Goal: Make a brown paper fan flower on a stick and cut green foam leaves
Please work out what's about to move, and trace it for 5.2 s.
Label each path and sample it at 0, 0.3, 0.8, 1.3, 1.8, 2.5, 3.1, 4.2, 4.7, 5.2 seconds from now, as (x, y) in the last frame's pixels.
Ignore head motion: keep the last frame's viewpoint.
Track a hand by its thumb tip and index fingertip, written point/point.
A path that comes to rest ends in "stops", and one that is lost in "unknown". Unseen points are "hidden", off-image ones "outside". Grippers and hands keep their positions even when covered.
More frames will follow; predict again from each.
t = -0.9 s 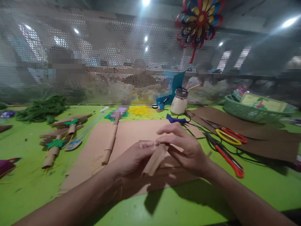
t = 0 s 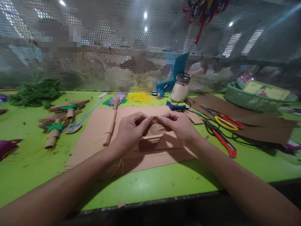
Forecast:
pleated brown paper piece: (156, 126) (154, 127) (155, 126) (156, 126) (157, 130) (158, 127) (155, 116) (147, 114) (141, 104) (133, 99)
scissors with red and yellow handles: (224, 120) (224, 120) (224, 120) (224, 120) (224, 120) (224, 120) (224, 120) (227, 114) (192, 143) (164, 154)
left hand: (154, 119)/(151, 126) (154, 117)/(151, 124) (154, 119)/(159, 118) (164, 133)/(157, 131) (156, 120)/(150, 133) (156, 121)/(157, 129) (146, 116)/(146, 123) (141, 112)/(141, 121) (133, 106)/(136, 119) (125, 103)/(129, 113)
right hand: (158, 118)/(159, 123) (158, 118)/(156, 121) (160, 118)/(157, 122) (164, 114)/(164, 124) (165, 115)/(168, 127) (167, 114)/(168, 126) (215, 122)/(215, 127) (219, 110)/(224, 111) (181, 130)/(173, 133) (153, 144)/(152, 146)

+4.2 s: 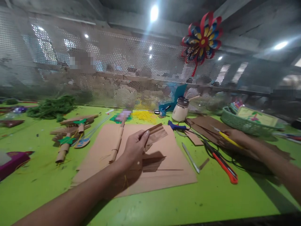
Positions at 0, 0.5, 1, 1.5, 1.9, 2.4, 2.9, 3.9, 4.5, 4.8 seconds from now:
pleated brown paper piece: (155, 134) (152, 126) (145, 121) (148, 122) (154, 127) stops
scissors with red and yellow handles: (227, 137) (196, 165) (173, 174) (166, 169) (166, 168) (166, 168) (167, 168) (168, 169) stops
left hand: (150, 132)/(149, 140) (145, 127)/(146, 138) (140, 124)/(141, 133) (140, 124)/(142, 132) (147, 128)/(148, 138) (147, 128)/(149, 136) (147, 128)/(150, 136) (147, 128)/(151, 134) (146, 129)/(147, 140) (147, 129)/(150, 135)
right hand: (219, 133)/(223, 134) (186, 152)/(179, 153) (163, 163)/(160, 165) (157, 160)/(155, 162) (159, 158)/(155, 161) (158, 159)/(154, 158) (158, 161)/(154, 159) (158, 160)/(154, 159) (157, 161)/(153, 160) (159, 161)/(154, 162)

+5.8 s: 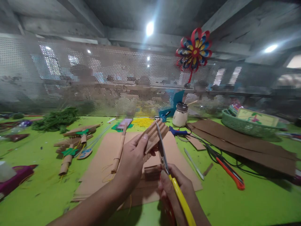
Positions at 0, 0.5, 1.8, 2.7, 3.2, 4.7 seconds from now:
pleated brown paper piece: (154, 135) (153, 135) (160, 142) (160, 143) (160, 143) (146, 136)
scissors with red and yellow handles: (170, 178) (169, 178) (171, 175) (171, 175) (176, 170) (225, 150)
left hand: (151, 135)/(157, 136) (151, 136)/(156, 134) (157, 142)/(160, 154) (159, 145)/(158, 156) (160, 146)/(160, 159) (147, 139)/(146, 135)
right hand: (160, 169)/(156, 171) (158, 171)/(155, 173) (161, 168)/(157, 166) (160, 169)/(157, 166) (167, 163)/(164, 164) (185, 147)/(183, 143)

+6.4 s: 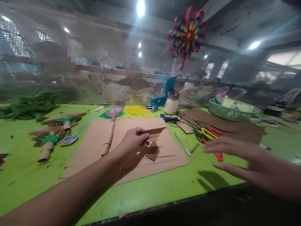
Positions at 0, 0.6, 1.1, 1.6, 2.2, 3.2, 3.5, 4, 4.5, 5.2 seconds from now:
pleated brown paper piece: (153, 134) (153, 141) (154, 138) (154, 138) (155, 140) (157, 136) (157, 136) (155, 137) (155, 140) (155, 140)
left hand: (153, 135)/(149, 137) (153, 134)/(153, 138) (152, 132)/(152, 139) (152, 131)/(148, 140) (153, 135)/(153, 133) (153, 136)/(159, 138) (157, 138)/(161, 140) unknown

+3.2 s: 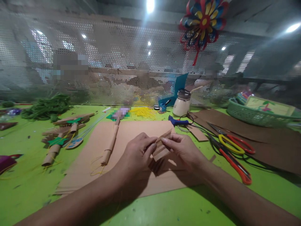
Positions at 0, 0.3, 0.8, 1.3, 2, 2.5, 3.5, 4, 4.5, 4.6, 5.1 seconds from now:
pleated brown paper piece: (161, 146) (161, 147) (159, 148) (159, 151) (159, 151) (158, 152) (159, 149) stops
right hand: (162, 141)/(161, 142) (161, 141)/(162, 145) (159, 144)/(161, 149) (159, 145)/(162, 151) (158, 146)/(158, 150) (156, 155)/(157, 159) (158, 151)/(157, 154) (158, 151)/(157, 153) (156, 149)/(158, 155) (156, 150)/(159, 156) (156, 149)/(158, 158)

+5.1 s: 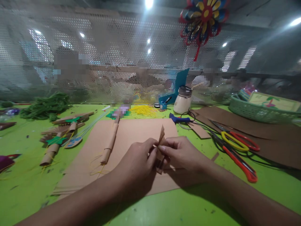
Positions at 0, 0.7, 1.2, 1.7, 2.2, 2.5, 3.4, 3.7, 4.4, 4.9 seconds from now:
pleated brown paper piece: (160, 145) (161, 145) (161, 147) (161, 146) (161, 144) (161, 142) (160, 142) (160, 147) (162, 140) (165, 138)
right hand: (157, 147)/(159, 156) (159, 149)/(164, 156) (161, 146)/(163, 156) (163, 142)/(164, 150) (159, 146)/(162, 156) (159, 144)/(161, 153) (166, 144)/(160, 137) (163, 147)/(161, 147) (162, 140)/(164, 134) (159, 144)/(160, 144)

